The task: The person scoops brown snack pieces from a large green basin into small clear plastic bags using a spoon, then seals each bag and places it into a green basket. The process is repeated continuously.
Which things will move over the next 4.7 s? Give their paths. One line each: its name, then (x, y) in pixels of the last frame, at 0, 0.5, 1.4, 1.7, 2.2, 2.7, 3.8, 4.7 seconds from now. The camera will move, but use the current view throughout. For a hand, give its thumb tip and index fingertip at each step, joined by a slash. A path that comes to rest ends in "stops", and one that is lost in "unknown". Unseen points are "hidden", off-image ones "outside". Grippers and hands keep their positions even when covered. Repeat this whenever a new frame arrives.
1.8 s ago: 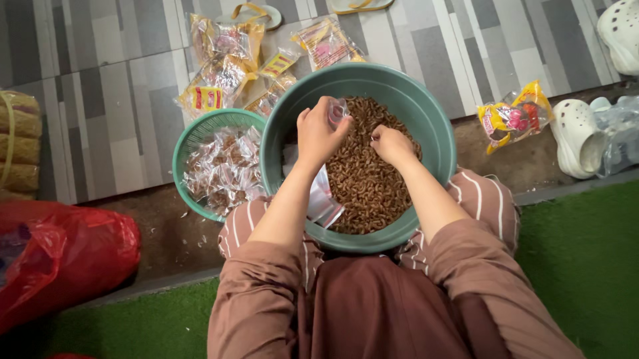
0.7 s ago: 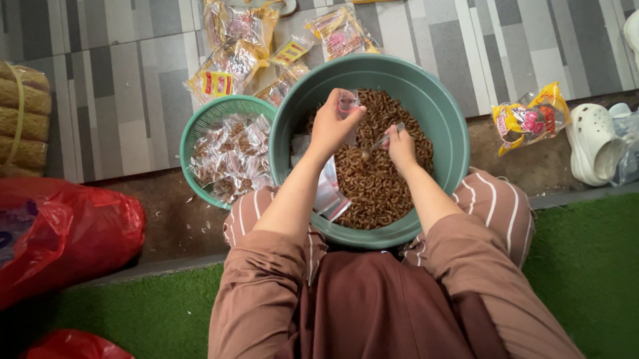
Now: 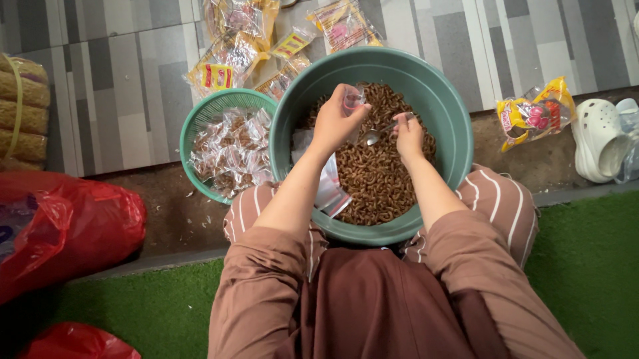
metal spoon: (387, 129) (379, 143) (384, 142) (388, 135) (409, 113) (401, 113) (399, 139) hidden
small clear zip bag: (353, 106) (354, 105) (356, 103) (355, 104) (345, 131) (370, 134) (335, 123) (378, 125)
left hand: (368, 107)/(355, 95) (368, 108)/(355, 97) (371, 106)/(357, 94) (369, 108)/(354, 95) (349, 140)/(341, 125) (377, 154)/(368, 121) (329, 111)/(344, 67) (376, 144)/(381, 131)
right hand: (401, 116)/(395, 121) (391, 129)/(384, 136) (396, 126)/(389, 134) (404, 118)/(396, 126) (437, 95)/(425, 103) (423, 94)/(415, 103) (405, 140)/(403, 141) (393, 115)/(391, 112)

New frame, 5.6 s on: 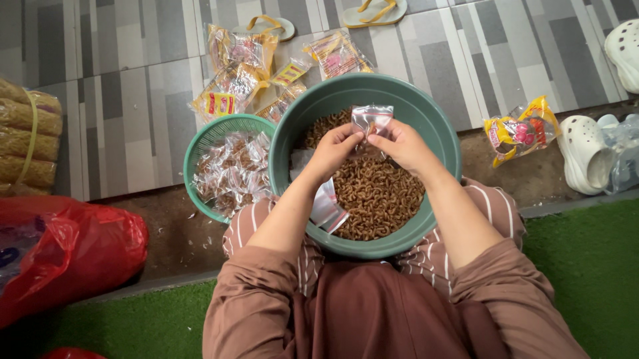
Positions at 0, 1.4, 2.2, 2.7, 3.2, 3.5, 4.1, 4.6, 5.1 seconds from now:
small clear zip bag: (370, 129) (375, 136) (368, 140) (363, 136) (362, 142) (362, 144) (365, 140) (355, 126) hidden
left hand: (359, 135)/(368, 136) (362, 145)/(367, 152) (359, 146)/(361, 143) (355, 126)/(352, 129) (361, 136)/(360, 135) (363, 134)/(362, 135) (354, 118)/(352, 124) (335, 109)/(339, 118) (251, 98)/(240, 91)
right hand: (372, 138)/(366, 128) (379, 125)/(371, 126) (378, 128)/(371, 129) (374, 130)/(381, 124) (367, 138)/(371, 134) (368, 140)/(376, 140) (379, 125)/(389, 129) (370, 136)/(372, 133) (332, 202)/(340, 193)

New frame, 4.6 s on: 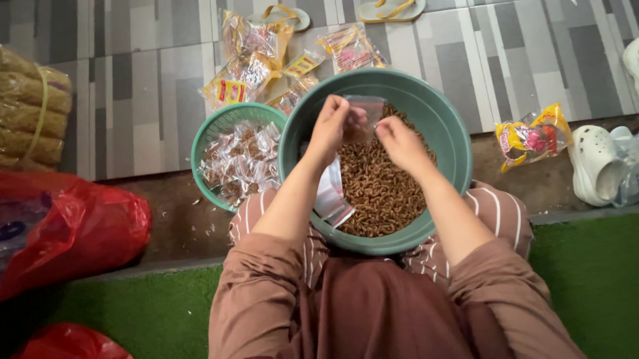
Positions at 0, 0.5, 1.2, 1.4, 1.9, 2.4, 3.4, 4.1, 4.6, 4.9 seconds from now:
metal spoon: hidden (406, 153) (406, 153) (406, 153) (406, 153) (406, 153) (406, 153) (406, 130) (387, 161) (390, 157)
small clear zip bag: hidden (330, 183) (360, 145) (366, 123) (375, 116) (366, 121) (356, 114) stops
left hand: (344, 100)/(348, 109) (261, 84)/(249, 77) (353, 144)/(354, 130) (359, 124)/(359, 119) (366, 122)/(360, 119) (370, 131)/(366, 133) (369, 123)/(359, 112) (366, 107)/(356, 100) stops
right hand: (378, 129)/(381, 126) (336, 194)/(344, 186) (366, 135)/(362, 127) (378, 126)/(381, 110) (371, 129)/(373, 132) (383, 123)/(382, 127) (405, 119)/(414, 94) (413, 116)/(410, 118) (392, 144)/(386, 154) (407, 137)/(398, 146)

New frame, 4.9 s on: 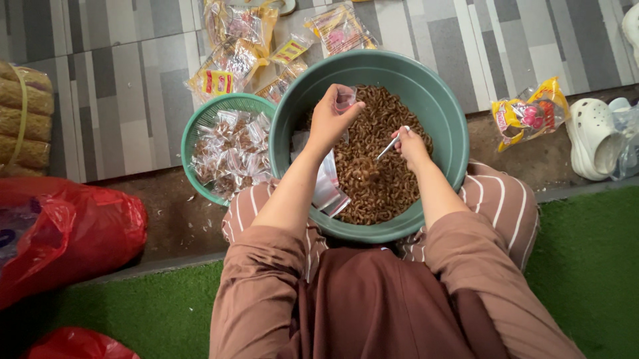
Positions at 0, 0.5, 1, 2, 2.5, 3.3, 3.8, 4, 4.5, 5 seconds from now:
metal spoon: (386, 149) (409, 109) (409, 102) (412, 134) hidden hidden hidden hidden hidden hidden
small clear zip bag: (345, 105) (347, 118) (367, 128) (339, 124) (366, 119) (383, 114) (373, 108) (371, 110) (374, 110) (369, 112)
left hand: (362, 104)/(351, 95) (349, 128)/(344, 115) (376, 147)/(368, 120) (326, 100)/(350, 71) (384, 132)/(358, 86) (373, 129)/(378, 123) (365, 124)/(366, 120) (365, 126)/(363, 125) (364, 121)/(366, 125) (362, 124)/(363, 118)
right hand: (403, 128)/(394, 137) (443, 85)/(428, 94) (442, 80)/(426, 89) (415, 124)/(415, 125) (372, 125)/(374, 119) (396, 105)/(395, 105) (373, 125)/(375, 122) (371, 124)/(371, 121) stops

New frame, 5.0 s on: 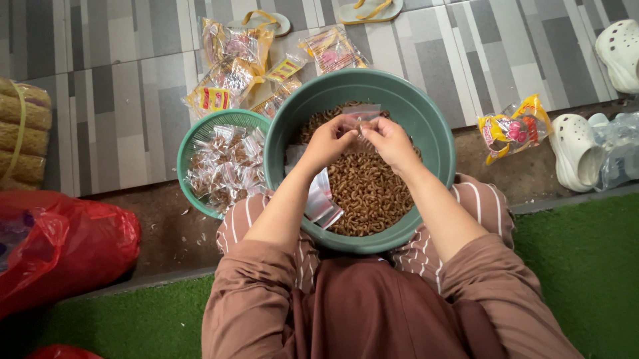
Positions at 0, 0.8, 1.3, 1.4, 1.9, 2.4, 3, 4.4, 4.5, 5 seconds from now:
small clear zip bag: (361, 122) (358, 135) (363, 131) (362, 130) (361, 124) (361, 128) (338, 115) hidden hidden hidden
small clear zip bag: hidden hidden hidden hidden hidden hidden hidden (328, 178) (333, 175) (355, 140)
left hand: (355, 133)/(356, 127) (352, 126)/(355, 125) (351, 121)/(355, 127) (350, 119)/(356, 124) (350, 118)/(349, 119) (356, 122)/(354, 123) (326, 104)/(326, 106) (300, 151)/(294, 125) (320, 162)/(317, 131) (348, 143)/(353, 125)
right hand: (364, 129)/(362, 130) (366, 126)/(357, 124) (376, 119)/(371, 124) (375, 119)/(368, 119) (374, 117)/(379, 112) (370, 122)/(369, 113) (370, 135)/(375, 136) (340, 175)/(333, 174) (342, 168)/(334, 166) (369, 137)/(364, 137)

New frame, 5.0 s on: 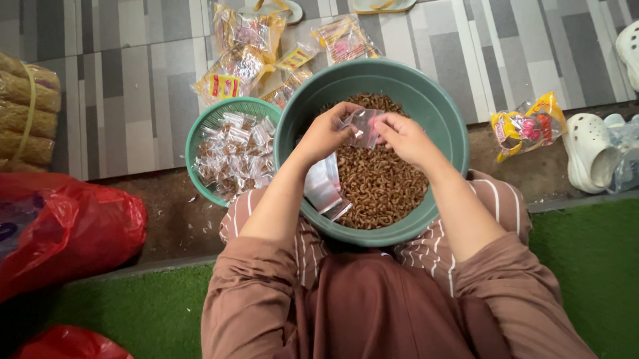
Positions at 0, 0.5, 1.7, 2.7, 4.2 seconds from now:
small clear zip bag: (361, 129) (360, 113) (377, 113) (372, 123) (357, 113)
left hand: (354, 131)/(360, 113) (354, 110)/(343, 91) (386, 139)/(385, 128) (376, 131)/(379, 107) (376, 111)/(355, 92)
right hand: (376, 125)/(370, 125) (372, 128)/(376, 130) (389, 120)/(381, 109) unknown

